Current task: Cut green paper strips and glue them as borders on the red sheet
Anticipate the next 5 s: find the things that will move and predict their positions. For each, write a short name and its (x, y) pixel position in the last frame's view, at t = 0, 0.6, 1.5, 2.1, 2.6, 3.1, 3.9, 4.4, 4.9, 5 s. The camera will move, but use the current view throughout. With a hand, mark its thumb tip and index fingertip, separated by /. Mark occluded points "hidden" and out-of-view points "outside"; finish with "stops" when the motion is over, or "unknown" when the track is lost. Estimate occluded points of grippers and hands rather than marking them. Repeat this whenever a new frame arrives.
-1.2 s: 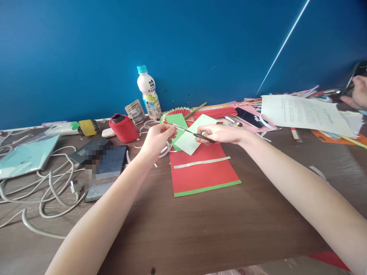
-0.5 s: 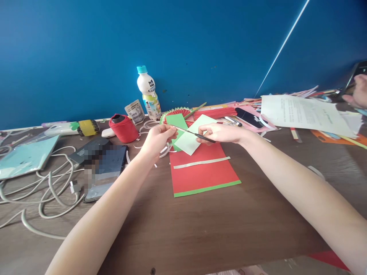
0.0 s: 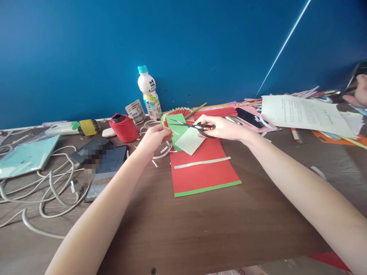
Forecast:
black-handled scissors: (194, 126) (194, 137) (195, 139) (196, 141) (196, 141) (196, 142) (197, 143) stops
piece of white double-sided tape: (167, 125) (180, 129) (184, 133) (185, 135) (186, 137) (184, 137) (171, 122) (177, 127) (180, 130) (180, 131)
left hand: (172, 131)/(171, 133) (179, 141)/(183, 130) (177, 145)/(186, 134) (181, 146)/(186, 138) (181, 145)/(186, 140) (180, 146)/(185, 140) (173, 131)/(169, 125) (182, 138)/(176, 128) (189, 137)/(182, 131) (190, 137)/(182, 131)
right hand: (199, 136)/(201, 131) (201, 142)/(200, 137) (203, 144)/(202, 140) (205, 146)/(205, 142) (205, 147)/(206, 143) (205, 148)/(206, 144) (208, 146)/(209, 142) (207, 144)/(208, 145) (188, 140)/(187, 146) (187, 141)/(188, 146)

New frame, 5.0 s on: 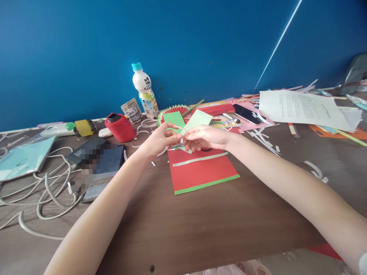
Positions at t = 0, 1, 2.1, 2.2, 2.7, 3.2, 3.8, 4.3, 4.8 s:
pale green paper strip: (200, 159) (197, 160) (197, 160) (197, 160) (197, 160) (197, 160) (198, 160) (195, 161) (189, 160)
piece of white double-sided tape: (177, 129) (191, 142) (190, 143) (190, 143) (190, 143) (191, 143) (191, 144) (191, 144) (185, 144)
red sheet with green border: (201, 165) (201, 165) (201, 165) (201, 165) (201, 165) (201, 165) (201, 165) (201, 165) (193, 166)
left hand: (186, 135)/(179, 129) (191, 158)/(191, 145) stops
right hand: (184, 139)/(185, 144) (200, 158)/(204, 160) (202, 158)/(206, 160) (202, 159)/(206, 160) (201, 159)/(207, 160) (201, 158)/(208, 159) (204, 158)/(217, 155) (196, 160)/(214, 153) (199, 161)/(201, 160)

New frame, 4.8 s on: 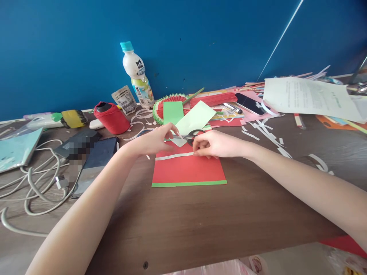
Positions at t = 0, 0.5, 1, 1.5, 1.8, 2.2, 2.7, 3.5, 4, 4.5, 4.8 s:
pale green paper strip: (185, 154) (193, 153) (196, 152) (199, 151) (199, 151) (200, 150) (187, 136) stops
piece of white double-sided tape: (180, 136) (195, 134) (193, 136) hidden hidden hidden (190, 133) stops
left hand: (174, 149)/(177, 137) (191, 150)/(194, 138) (192, 146)/(195, 136) (196, 152)/(199, 139) (196, 151)/(200, 139) (195, 151)/(201, 140) (190, 139)/(194, 137) (186, 135)/(187, 136) stops
right hand: (195, 154)/(198, 154) (202, 138)/(204, 135) (210, 150)/(211, 145) (213, 147)/(213, 147) (214, 149)/(215, 147) (210, 152)/(212, 148) (196, 144)/(200, 140) (195, 137)/(193, 133) stops

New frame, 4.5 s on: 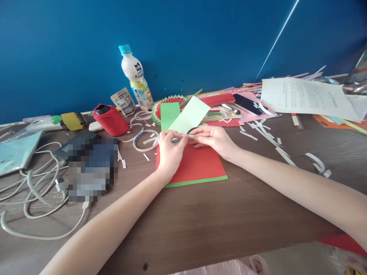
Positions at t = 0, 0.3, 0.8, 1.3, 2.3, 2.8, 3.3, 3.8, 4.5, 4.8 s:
right hand: (193, 139)/(190, 135) (193, 138)/(191, 135) (193, 139)/(190, 135) (193, 141)/(190, 136) (194, 137)/(192, 135) (194, 137)/(192, 134) (196, 136)/(194, 133) (197, 135)/(195, 132) (198, 130)/(198, 128) (196, 136)/(196, 138)

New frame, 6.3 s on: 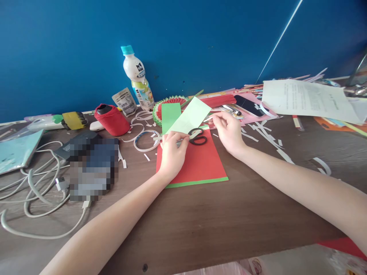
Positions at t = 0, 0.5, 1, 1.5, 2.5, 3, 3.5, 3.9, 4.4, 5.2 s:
left hand: (186, 138)/(191, 141) (187, 139)/(193, 141) (182, 139)/(185, 139) (181, 136)/(186, 141) (190, 141)/(199, 139) (189, 141)/(199, 139) (187, 140)/(195, 138) (184, 140)/(190, 129) (192, 140)/(191, 134) (187, 139)/(191, 139)
right hand: (213, 117)/(210, 119) (199, 135)/(193, 130) (210, 125)/(206, 122) (217, 119)/(211, 115) (199, 135)/(196, 138) (198, 135)/(197, 139) (208, 122)/(207, 125) (218, 117)/(215, 114) (200, 135)/(193, 134) (198, 137)/(194, 137)

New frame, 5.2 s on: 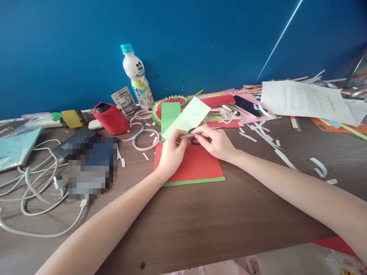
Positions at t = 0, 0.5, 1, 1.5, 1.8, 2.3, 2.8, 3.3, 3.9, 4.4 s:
pale green paper strip: (192, 135) (192, 133) (192, 137) (191, 137) (191, 137) (191, 138) (192, 131) (197, 132) (197, 133) (186, 145)
left hand: (186, 139)/(190, 139) (187, 137)/(189, 140) (188, 140)/(193, 142) (188, 141)/(193, 142) (189, 141)/(193, 143) (188, 141)/(193, 143) (139, 118)/(142, 120) (156, 122)/(163, 124) (186, 143)/(184, 152) (167, 146)/(169, 150)
right hand: (197, 137)/(193, 137) (196, 136)/(195, 136) (196, 140)/(194, 141) (196, 141)/(194, 143) (195, 141)/(194, 143) (196, 141)/(195, 143) (199, 134)/(195, 136) (196, 139)/(189, 141) (195, 143)/(186, 143) (195, 131)/(195, 135)

